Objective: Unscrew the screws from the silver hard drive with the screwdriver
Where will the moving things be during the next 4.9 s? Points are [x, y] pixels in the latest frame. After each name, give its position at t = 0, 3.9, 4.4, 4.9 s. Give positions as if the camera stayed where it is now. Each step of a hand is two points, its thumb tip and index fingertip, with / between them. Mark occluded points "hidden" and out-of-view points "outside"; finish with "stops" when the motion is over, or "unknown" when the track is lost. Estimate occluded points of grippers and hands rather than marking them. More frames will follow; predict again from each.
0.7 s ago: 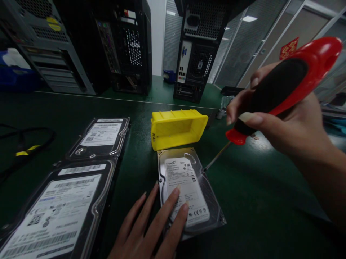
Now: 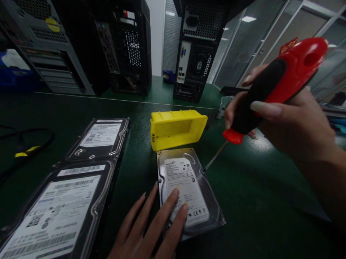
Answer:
red and black screwdriver: [265, 97] [248, 101] [248, 100] [245, 101]
right hand: [255, 108]/[242, 85] [233, 121]/[246, 87] [232, 116]/[245, 89] [232, 113]/[242, 89]

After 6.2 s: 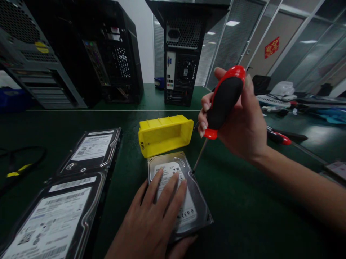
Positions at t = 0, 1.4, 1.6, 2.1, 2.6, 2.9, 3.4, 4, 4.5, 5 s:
red and black screwdriver: [220, 110] [223, 109] [220, 109] [228, 111] [219, 112] [211, 113] [223, 115] [219, 120] [214, 113] [218, 113]
left hand: [184, 229]/[187, 184] [183, 228]/[188, 185] [184, 229]/[187, 185] [185, 230]/[188, 185] [189, 233]/[187, 186] [190, 231]/[187, 185] [190, 233]/[188, 186] [190, 230]/[187, 185] [192, 222]/[186, 179] [189, 223]/[186, 180]
right hand: [242, 80]/[217, 74] [242, 80]/[223, 69] [235, 85]/[223, 74] [247, 78]/[232, 68] [224, 84]/[218, 69] [214, 90]/[190, 83] [226, 103]/[216, 96] [224, 75]/[189, 84] [221, 81]/[190, 82] [221, 94]/[198, 87]

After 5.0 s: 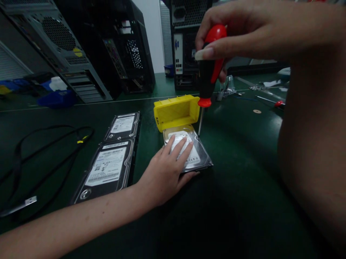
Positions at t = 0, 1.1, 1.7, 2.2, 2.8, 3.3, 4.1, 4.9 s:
right hand: [205, 57]/[193, 58] [196, 51]/[198, 63] [195, 54]/[196, 61] [207, 59]/[194, 45] [201, 50]/[201, 44] [213, 48]/[196, 44] [218, 24]/[203, 40] outside/[214, 66]

